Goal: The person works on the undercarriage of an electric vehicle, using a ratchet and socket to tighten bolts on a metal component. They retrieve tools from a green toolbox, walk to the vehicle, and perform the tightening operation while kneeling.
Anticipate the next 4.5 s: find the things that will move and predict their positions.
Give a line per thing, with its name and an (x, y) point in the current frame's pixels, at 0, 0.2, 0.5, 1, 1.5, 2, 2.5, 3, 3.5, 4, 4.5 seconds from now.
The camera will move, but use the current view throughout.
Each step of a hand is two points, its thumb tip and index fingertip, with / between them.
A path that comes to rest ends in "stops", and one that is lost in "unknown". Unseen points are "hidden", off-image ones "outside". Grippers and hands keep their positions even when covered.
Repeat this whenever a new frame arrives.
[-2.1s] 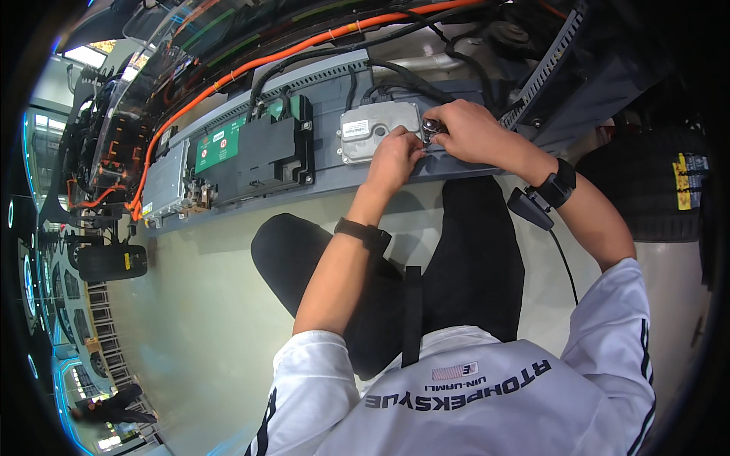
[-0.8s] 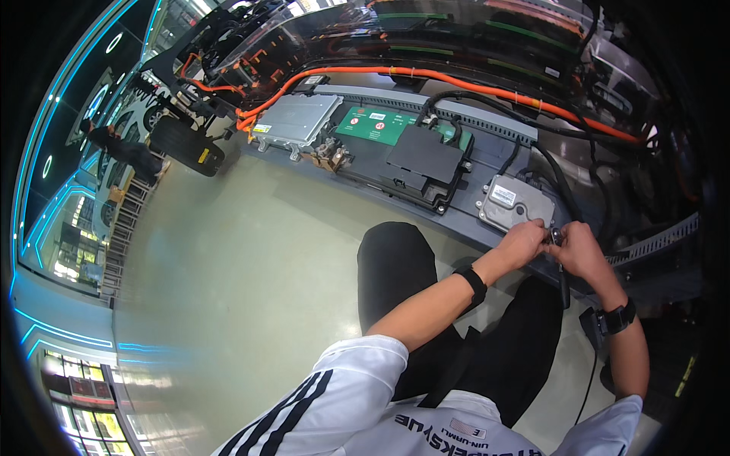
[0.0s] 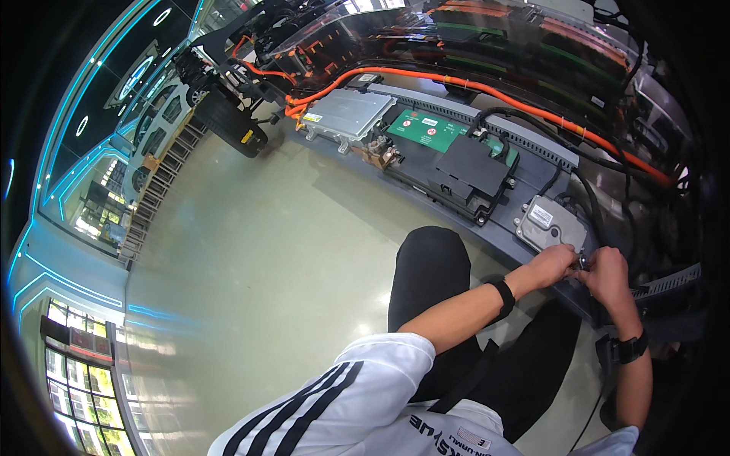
ratchet wrench with black handle and socket: (583, 262) (585, 263) (582, 263) (576, 259) (574, 260) (574, 253) (572, 252) (568, 258) (573, 260) (573, 254) (584, 254)
right hand: (585, 274)/(593, 269) (584, 272)/(592, 263) (586, 277)/(587, 271) (578, 267)/(586, 261) (575, 270)/(586, 261) (578, 271)/(585, 262) (575, 270)/(582, 259) (576, 272)/(579, 258) (575, 272)/(585, 268) (581, 267)/(584, 260) (590, 269)/(594, 259)

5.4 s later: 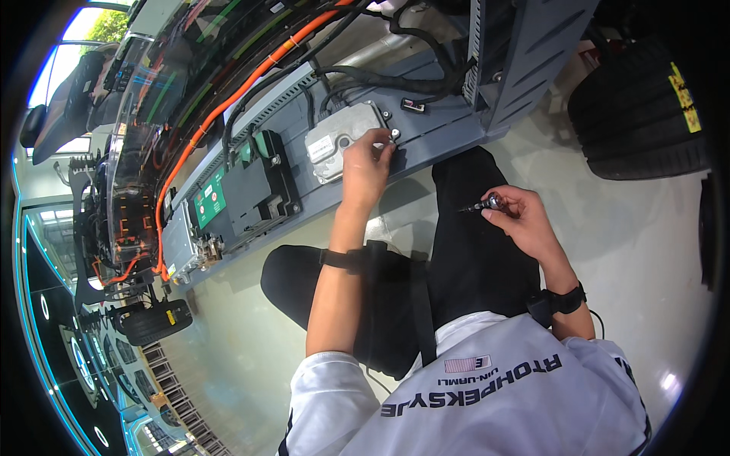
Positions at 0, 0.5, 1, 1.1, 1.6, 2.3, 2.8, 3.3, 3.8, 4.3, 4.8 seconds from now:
ratchet wrench with black handle and socket: (493, 203) (503, 212) (505, 210) (499, 204) (408, 187) (318, 152) (317, 163) (326, 158) (323, 164) (331, 165) (325, 164)
left hand: (394, 149)/(386, 141) (424, 141)/(421, 136) (404, 136)/(396, 126) (388, 148)/(381, 138) (318, 218)/(312, 216) (350, 195)/(326, 183) (325, 185)/(317, 175) (330, 170)/(333, 169) (321, 172)/(319, 156) (319, 172)/(320, 164) (317, 172)/(319, 166)
right hand: (486, 213)/(484, 204) (497, 221)/(497, 211) (499, 216)/(498, 207) (493, 210)/(491, 202) (403, 192)/(404, 192) (318, 165)/(318, 148) (327, 161)/(305, 160) (334, 165)/(329, 158) (333, 171)/(321, 158) (355, 178)/(350, 157) (350, 168)/(340, 154)

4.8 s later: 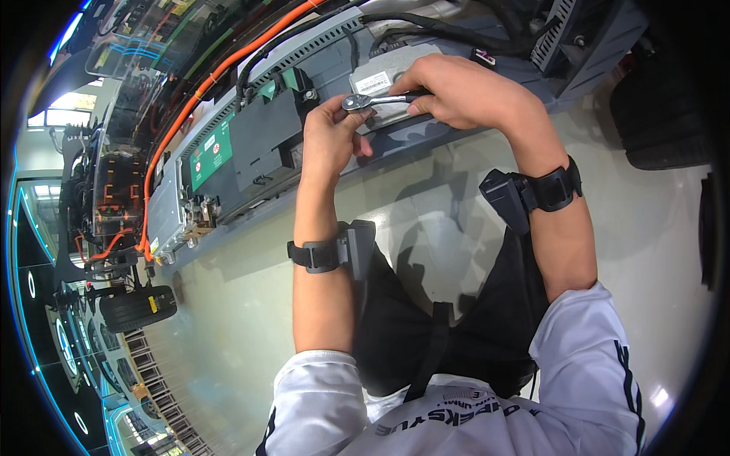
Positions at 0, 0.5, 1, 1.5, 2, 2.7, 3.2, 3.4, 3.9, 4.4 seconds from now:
ratchet wrench with black handle and socket: (380, 100) (376, 86) (372, 89) (367, 96) (366, 99) (372, 97) (374, 94) (373, 94) (361, 99) (368, 97)
left hand: (367, 111)/(368, 106) (365, 111)/(363, 108) (373, 106)/(365, 95) (371, 107)/(362, 94) (360, 107)/(353, 91) (379, 111)/(371, 91) (378, 115)/(370, 98) (370, 111)/(361, 98) (368, 112)/(359, 101) (375, 112)/(363, 93)
right hand: (417, 106)/(402, 90) (410, 78)/(395, 66) (406, 83)/(395, 75) (394, 101)/(393, 92) (393, 105)/(391, 97) (387, 94)/(378, 85) (382, 94)/(370, 84) (390, 96)/(377, 86) (380, 104)/(373, 89) (376, 94)/(360, 81)

